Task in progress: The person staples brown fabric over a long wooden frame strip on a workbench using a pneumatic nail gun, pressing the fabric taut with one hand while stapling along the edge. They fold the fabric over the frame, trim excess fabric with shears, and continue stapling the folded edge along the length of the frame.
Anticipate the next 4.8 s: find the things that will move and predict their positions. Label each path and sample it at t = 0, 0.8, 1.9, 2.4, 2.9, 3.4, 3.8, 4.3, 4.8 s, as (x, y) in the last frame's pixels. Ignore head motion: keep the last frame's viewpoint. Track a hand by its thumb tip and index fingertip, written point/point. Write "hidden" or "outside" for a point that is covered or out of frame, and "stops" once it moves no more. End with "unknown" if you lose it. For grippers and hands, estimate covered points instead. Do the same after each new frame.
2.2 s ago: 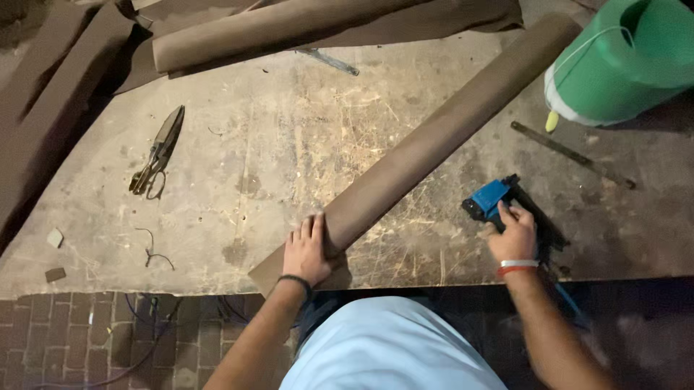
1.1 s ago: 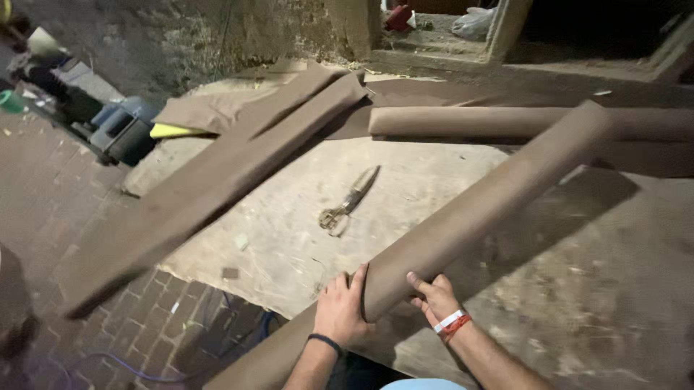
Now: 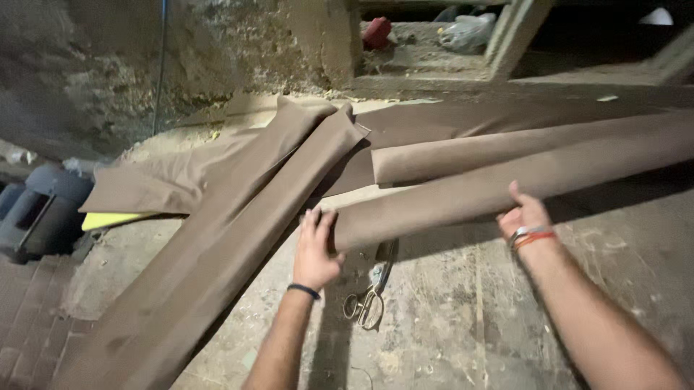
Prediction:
finished brown upholstered strip: (531, 179) (425, 138) stops
padded wooden strip with loose brown fabric: (228, 260) (211, 280) (456, 362) (428, 368) (432, 360) (429, 362) (439, 361) (440, 350) (481, 364)
left hand: (346, 255)/(330, 208) (258, 259)/(247, 230) outside outside outside outside outside outside (219, 372)/(208, 382)
right hand: (516, 185)/(515, 186) (445, 277)/(439, 275) outside outside outside outside outside outside outside

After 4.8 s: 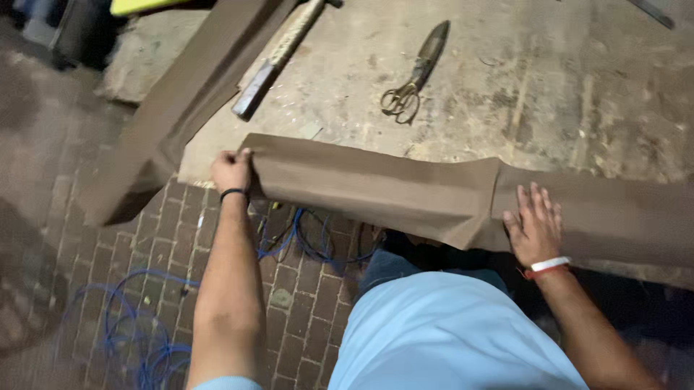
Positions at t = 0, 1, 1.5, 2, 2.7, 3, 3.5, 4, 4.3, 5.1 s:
padded wooden strip with loose brown fabric: (488, 203) (459, 198) (470, 198) (522, 203) (564, 200) (574, 204) (614, 220) (577, 214) (582, 210) (563, 216)
left hand: (248, 144)/(239, 155) (238, 153)/(233, 156) (394, 194)/(388, 161) (522, 246)/(542, 221) (598, 224)/(584, 182) (632, 244)/(642, 192) (617, 242)/(613, 201) (635, 227)/(622, 198) (682, 266)/(693, 221) (586, 239)/(621, 192)
right hand: (505, 214)/(523, 187) (497, 215)/(521, 185) (492, 222)/(516, 184) (483, 222)/(483, 195) outside outside outside outside outside outside

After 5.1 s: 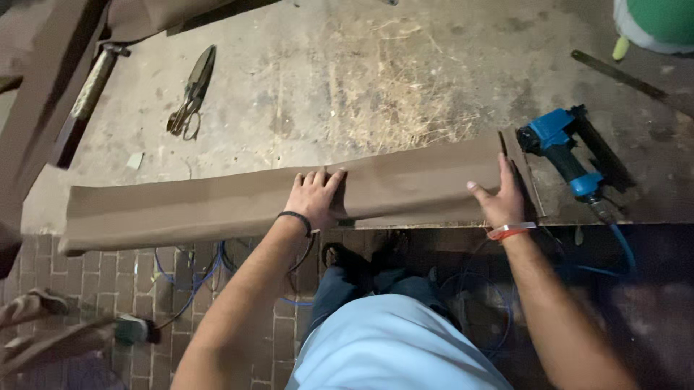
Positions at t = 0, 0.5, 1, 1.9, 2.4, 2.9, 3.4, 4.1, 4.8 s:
padded wooden strip with loose brown fabric: (298, 200) (292, 260) (409, 302) (365, 282) (327, 285) (307, 280) (312, 280) (298, 286) (288, 294)
blue pneumatic staple gun: (566, 146) (566, 146) (566, 146) (566, 146) (566, 146) (566, 146) (566, 146) (542, 130) (317, 245)
left hand: (331, 216)/(341, 167) (298, 298)/(304, 237) (357, 324)/(366, 265) (342, 288)/(344, 248) (300, 282)/(302, 239) (299, 261)/(273, 226) (303, 263)/(279, 229) (278, 276)/(250, 242) (279, 282)/(248, 250)
right hand: (469, 185)/(502, 153) (474, 227)/(470, 218) (548, 298)/(544, 268) (364, 307)/(363, 270) (328, 236)/(316, 242) (298, 247)/(289, 245) (304, 245)/(304, 246) (562, 128)/(567, 151) (335, 276)/(320, 259)

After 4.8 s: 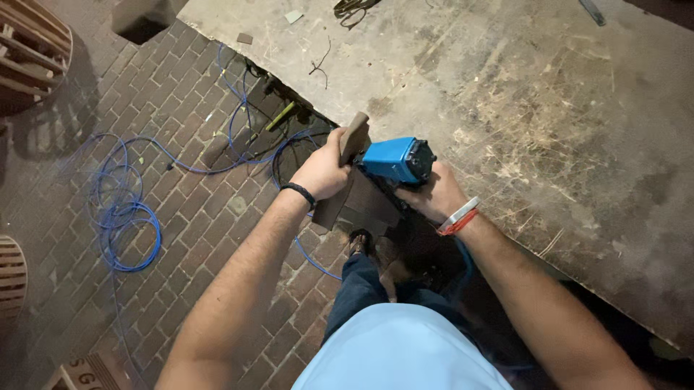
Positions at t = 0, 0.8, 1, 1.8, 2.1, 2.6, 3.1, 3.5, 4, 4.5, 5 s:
padded wooden strip with loose brown fabric: (347, 184) (344, 176) (341, 174) (350, 191) (344, 210) (267, 181) (166, 240) (98, 342) (146, 281) (214, 202) (216, 209)
blue pneumatic staple gun: (396, 165) (384, 184) (386, 174) (525, 178) stops
left hand: (348, 168)/(344, 127) (356, 148)/(350, 124) (353, 148)/(348, 125) (349, 191)/(350, 153) (346, 218)/(345, 175) (233, 233)/(237, 195) (121, 317)/(108, 291) (114, 354)/(97, 331) (150, 345)/(105, 327) (197, 331)/(185, 317) (157, 349)/(113, 335)
right hand: (397, 194)/(395, 173) (388, 212)/(386, 188) (387, 202)/(385, 178) (443, 205)/(445, 185) (352, 246)/(368, 184) (260, 223)/(261, 185) (217, 181)/(209, 186) (162, 289)/(126, 276) (167, 272)/(133, 275) (202, 194)/(178, 194) (242, 181)/(207, 181)

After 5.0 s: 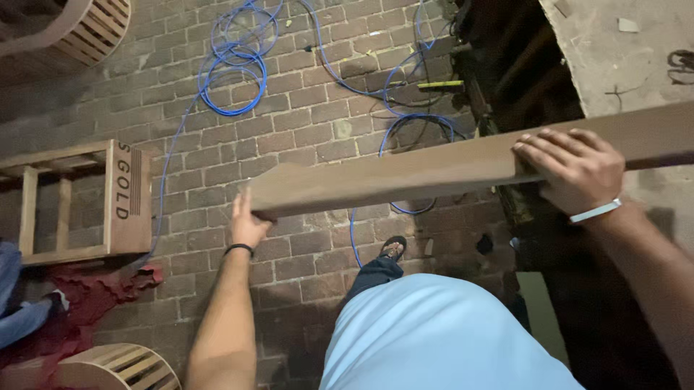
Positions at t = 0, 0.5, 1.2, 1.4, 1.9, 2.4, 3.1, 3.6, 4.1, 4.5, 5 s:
padded wooden strip with loose brown fabric: (466, 165) (310, 182) (388, 173) (524, 197) (599, 243) (606, 237) (616, 236) (630, 233) (595, 233) (607, 222) (608, 235)
left hand: (272, 223)/(249, 182) (10, 219)/outside (321, 164)/(314, 122) (549, 182)/(563, 164) (589, 232)/(597, 209) (602, 223)/(592, 196) (619, 229)/(615, 201) (631, 208)/(636, 194) (649, 218)/(660, 199) (651, 202)/(665, 169) (622, 192)/(628, 182)
right hand: (542, 169)/(519, 145) (455, 181)/(441, 156) (469, 214)/(466, 189) (503, 216)/(525, 182) (609, 247)/(629, 218) (639, 243)/(656, 218) (659, 254)/(681, 228) (678, 228)/outside (649, 227)/(667, 224) (683, 208)/(644, 200) (685, 205)/(652, 202)

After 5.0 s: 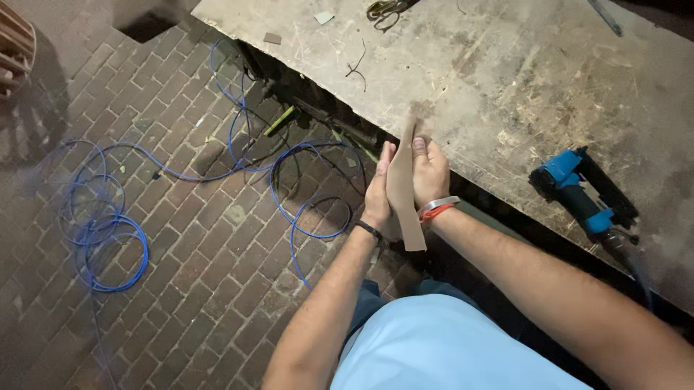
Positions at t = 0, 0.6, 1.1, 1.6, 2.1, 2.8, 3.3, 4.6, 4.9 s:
padded wooden strip with loose brown fabric: (403, 190) (389, 190) (380, 195) (374, 196) (379, 198) (370, 197) (374, 195) (480, 290) (631, 289)
blue pneumatic staple gun: (580, 191) (580, 191) (580, 191) (570, 170) (496, 187) (459, 197) (455, 196) (484, 372) outside
left hand: (380, 159)/(389, 140) (388, 169)/(362, 146) (375, 187)/(362, 141) (360, 188)/(342, 144) (368, 193)/(355, 147) (366, 189)/(349, 150) (380, 179)/(355, 145) (471, 249)/(541, 233) (557, 51)/(577, 58)
right hand: (419, 138)/(407, 146) (393, 146)/(383, 155) (418, 173)/(427, 162) (539, 197)/(588, 158) (467, 199)/(461, 174) (431, 216)/(423, 190) (427, 216)/(420, 192) (462, 363)/(464, 368) (477, 375)/outside

